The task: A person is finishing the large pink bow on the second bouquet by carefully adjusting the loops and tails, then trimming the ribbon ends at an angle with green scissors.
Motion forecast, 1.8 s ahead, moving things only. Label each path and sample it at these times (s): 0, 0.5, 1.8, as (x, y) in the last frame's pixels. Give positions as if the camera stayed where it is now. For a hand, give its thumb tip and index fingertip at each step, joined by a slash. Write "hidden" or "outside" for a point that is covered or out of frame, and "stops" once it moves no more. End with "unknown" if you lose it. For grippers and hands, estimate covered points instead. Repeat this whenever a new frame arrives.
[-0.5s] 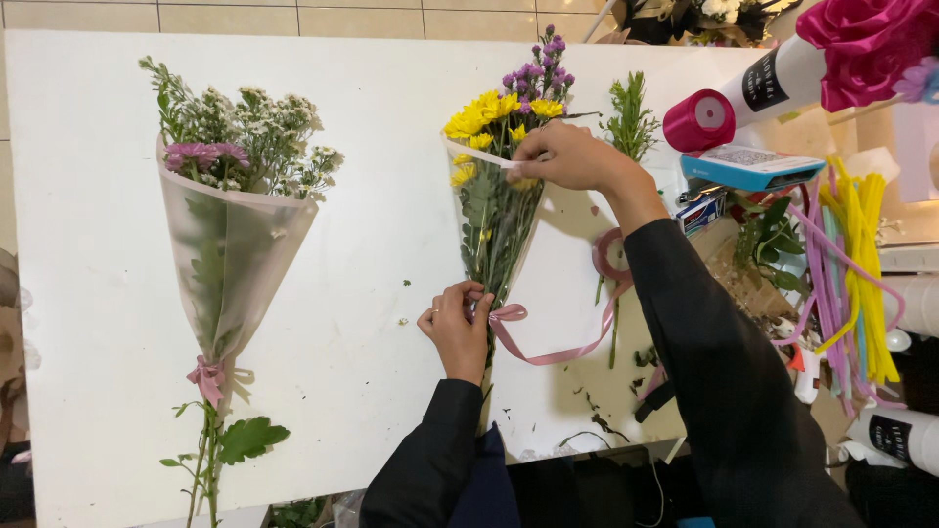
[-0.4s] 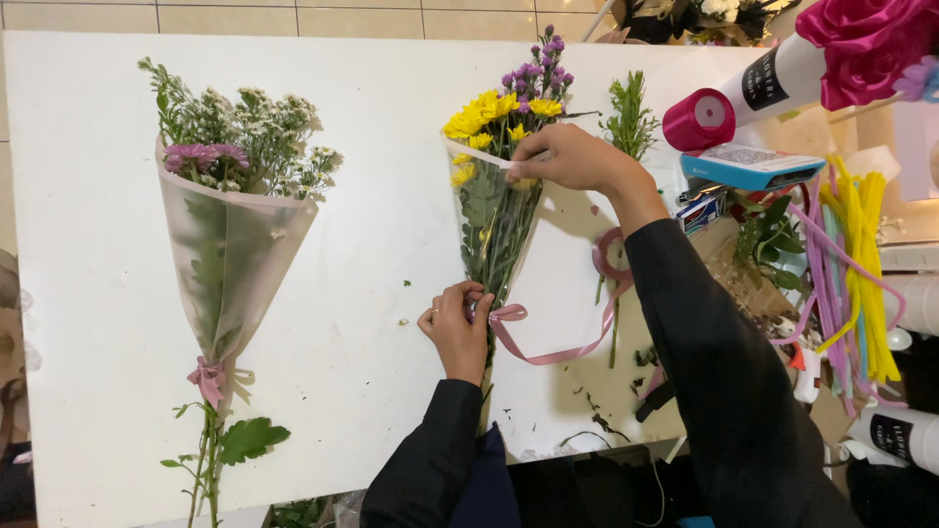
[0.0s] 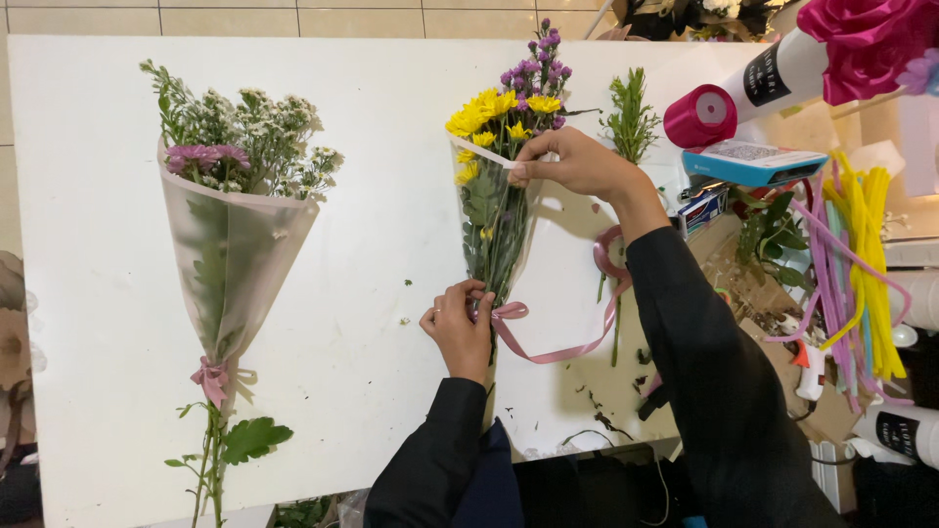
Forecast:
right hand: (509, 173)/(511, 183) (516, 177)/(516, 165) (504, 156)/(504, 159)

